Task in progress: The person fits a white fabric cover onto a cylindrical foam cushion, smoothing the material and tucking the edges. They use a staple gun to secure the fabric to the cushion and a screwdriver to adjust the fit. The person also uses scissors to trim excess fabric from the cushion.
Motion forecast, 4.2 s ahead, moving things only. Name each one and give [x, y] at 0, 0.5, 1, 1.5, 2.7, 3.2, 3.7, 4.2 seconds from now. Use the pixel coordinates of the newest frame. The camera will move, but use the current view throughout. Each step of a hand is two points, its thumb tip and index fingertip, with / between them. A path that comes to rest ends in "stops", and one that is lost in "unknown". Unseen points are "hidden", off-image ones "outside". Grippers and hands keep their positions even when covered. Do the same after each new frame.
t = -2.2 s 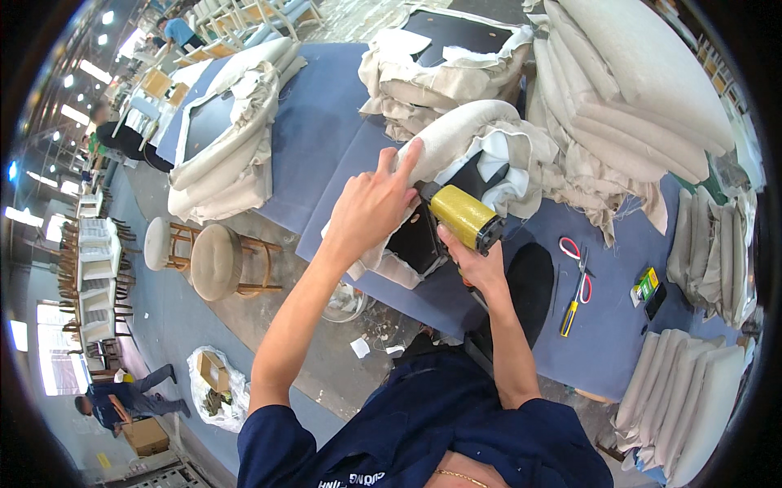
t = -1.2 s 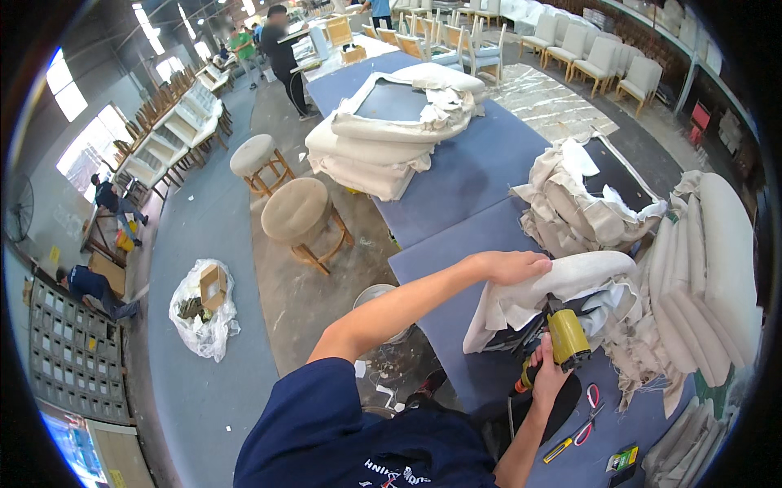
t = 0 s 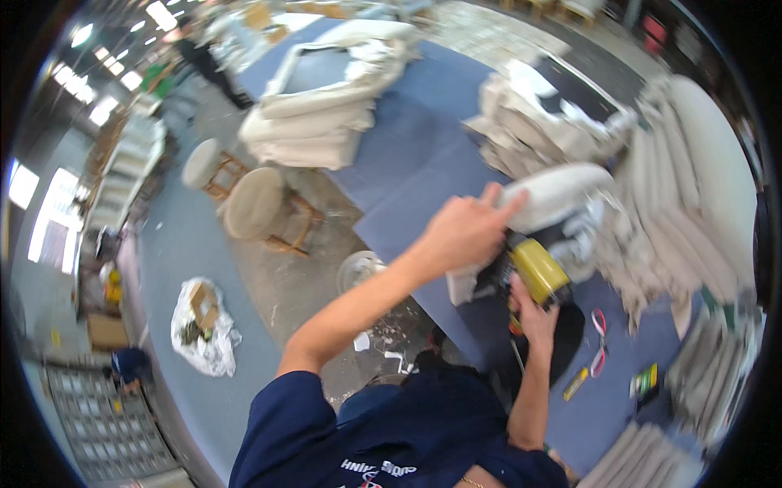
white fabric-covered seat cushion: [544, 220] [548, 222] [552, 224] [537, 231] [527, 225] [524, 228] stops
yellow pneumatic staple gun: [535, 271] [525, 286] [523, 288] [527, 308] stops
left hand: [495, 237]/[524, 191] [489, 229]/[504, 194] [481, 244]/[507, 210] [487, 271]/[520, 224] [486, 232]/[501, 209] stops
right hand: [511, 280]/[513, 277] [501, 293]/[507, 279] [498, 294]/[503, 282] [498, 317]/[499, 313] [499, 311]/[501, 316] [501, 311]/[501, 307] [508, 309]/[507, 290] [505, 312]/[505, 312]

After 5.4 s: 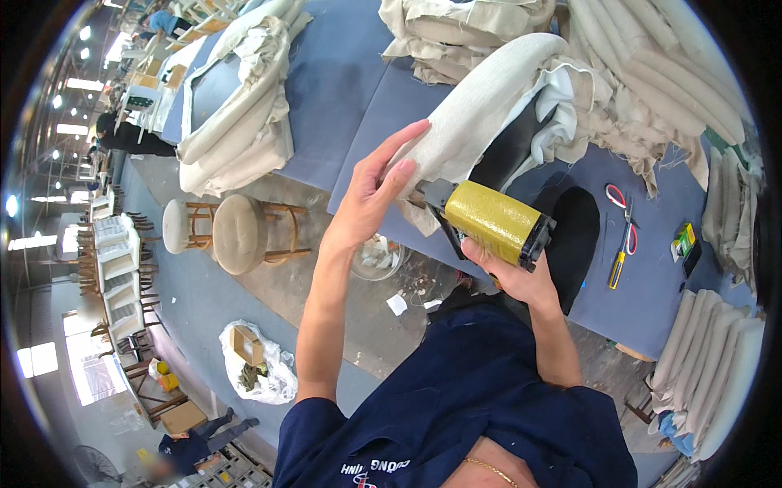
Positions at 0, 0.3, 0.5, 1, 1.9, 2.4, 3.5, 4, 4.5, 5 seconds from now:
white fabric-covered seat cushion: [489, 122] [488, 125] [483, 131] [501, 127] [529, 146] [550, 178] [521, 174] [512, 181] [563, 171] [558, 183]
yellow pneumatic staple gun: [489, 222] [489, 233] [482, 242] [516, 238] [541, 264] [638, 280] hidden hidden [630, 300] [630, 300]
yellow and blue screwdriver: [617, 266] [617, 266] [617, 266] [617, 266] [617, 266] [617, 266] [618, 271] [635, 237] [732, 196] [749, 255]
left hand: [417, 162]/[424, 127] [423, 169]/[430, 133] [425, 170]/[432, 134] [435, 173]/[439, 132] [473, 252]/[474, 180] [517, 258]/[488, 198] [550, 228]/[519, 146] [539, 225]/[503, 148] [581, 236]/[560, 164] [580, 253]/[571, 185]
right hand: [461, 247]/[466, 221] [461, 258]/[464, 232] [473, 268]/[474, 242] [477, 259]/[485, 232] [507, 289]/[523, 260] [622, 296]/[632, 284] [619, 260]/[620, 267] [653, 247]/[641, 239] [751, 201]/[737, 166] unknown

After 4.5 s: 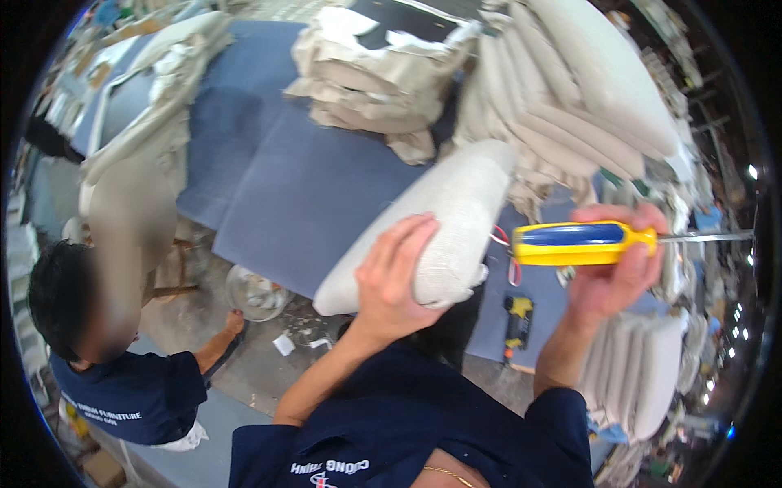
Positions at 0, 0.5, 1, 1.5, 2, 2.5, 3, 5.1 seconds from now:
white fabric-covered seat cushion: [437, 226] [432, 236] [420, 245] [430, 235] [396, 196] [502, 222] [521, 239] [395, 192]
yellow and blue screwdriver: [605, 242] [622, 284] [549, 269] [550, 288] [491, 317] [479, 302] [479, 302] hidden
red and white handled scissors: [507, 250] [507, 250] [507, 250] [507, 250] [507, 250] [514, 259] [532, 259] [431, 270]
left hand: [455, 281]/[435, 221] [454, 295]/[444, 239] [457, 297]/[447, 244] [447, 292]/[445, 239] [332, 205]/[291, 151] [469, 189]/[454, 140] [466, 225]/[470, 179] [354, 197]/[346, 204]
right hand: [625, 245]/[615, 215] [672, 289]/[658, 261] [580, 264]/[576, 236] [578, 298]/[583, 255] [487, 311]/[494, 305] [492, 273]/[498, 273] [509, 275]/[518, 269] [413, 284]/[402, 286]

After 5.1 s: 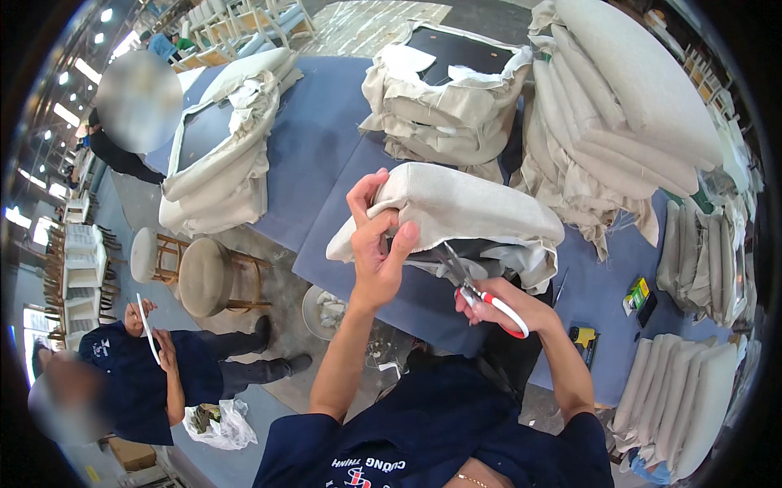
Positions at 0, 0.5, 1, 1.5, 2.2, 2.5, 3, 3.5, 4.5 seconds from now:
white fabric-covered seat cushion: [452, 222] [399, 246] [399, 246] [402, 251] [445, 220] [453, 224] [448, 222] [451, 213] [473, 211]
red and white handled scissors: [477, 293] [473, 279] [476, 276] [495, 264] [485, 266] [488, 268] [483, 252] [480, 244] [549, 256]
left hand: [414, 227]/[409, 233] [434, 229]/[425, 235] [437, 228]/[429, 234] [437, 227]/[431, 232] [431, 228]/[423, 232] [441, 229]/[433, 236] [447, 217]/[439, 221] [442, 207]/[436, 209] [431, 210]/[427, 209]
right hand: [470, 308]/[463, 310] [482, 275]/[471, 276] [487, 272]/[482, 268] [492, 264]/[497, 253] [470, 287]/[487, 283] [467, 283]/[489, 280] [468, 267]/[482, 268] [463, 257]/[477, 267] [515, 265]/[531, 259]

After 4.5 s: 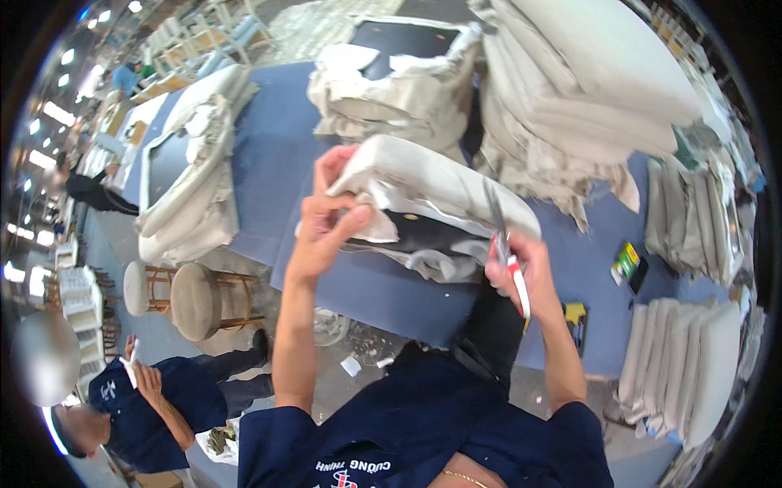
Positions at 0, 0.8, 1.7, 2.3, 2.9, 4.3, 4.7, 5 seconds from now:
white fabric-covered seat cushion: [422, 210] [381, 236] [370, 246] [357, 277] [397, 239] [408, 258] [439, 268] [490, 269]
red and white handled scissors: [505, 250] [475, 178] [456, 172] [422, 206] [474, 160] [551, 265] [549, 279] [549, 279]
left hand: [373, 216]/[370, 216] [371, 228]/[359, 217] [364, 229]/[353, 227] [339, 299]/[324, 304] [320, 344]/[319, 347] [373, 303]/[351, 238] [489, 284]/[502, 258] [532, 265]/[527, 264]
right hand: [476, 260]/[495, 249] [447, 168]/[460, 146] [428, 169]/[450, 154] [392, 205]/[412, 179] [451, 164]/[458, 143] [542, 267]/[556, 266] [521, 275]/[522, 259] [505, 291]/[517, 282]

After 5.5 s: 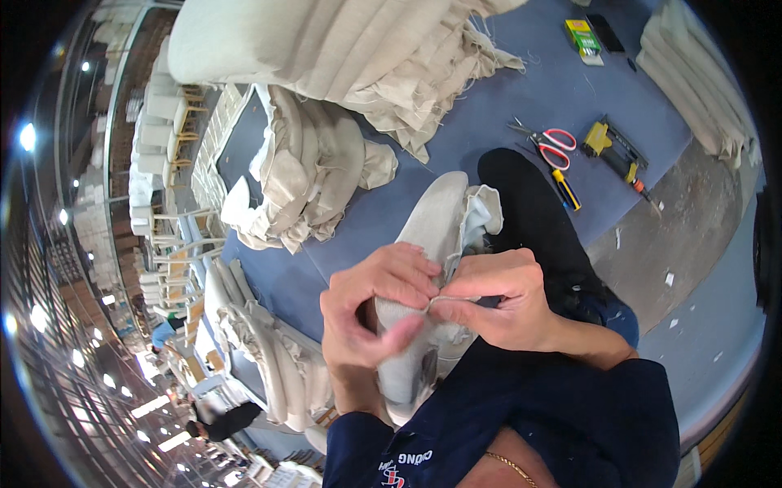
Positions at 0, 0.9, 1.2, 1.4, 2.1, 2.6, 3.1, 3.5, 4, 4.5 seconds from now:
white fabric-covered seat cushion: [430, 281] [422, 272] [416, 269] [416, 266] [349, 317] [352, 331] [325, 290] [344, 320] [366, 315] [367, 276]
left hand: [424, 317]/[422, 301] [405, 342]/[395, 333] [409, 352]/[393, 338] [410, 359]/[396, 346] [311, 289]/[309, 283] [294, 263]/[294, 261] [290, 257]/[273, 228] [303, 249]/[287, 216] [321, 243]/[302, 215] [354, 175]/[327, 152]
right hand: [435, 312]/[442, 304] [442, 345]/[439, 329] [432, 346]/[438, 333] [424, 337]/[434, 324] [352, 299]/[345, 279] [318, 279]/[328, 263] [299, 258]/[314, 249] [315, 230]/[344, 221] [332, 206]/[362, 203] [528, 134]/[522, 120]

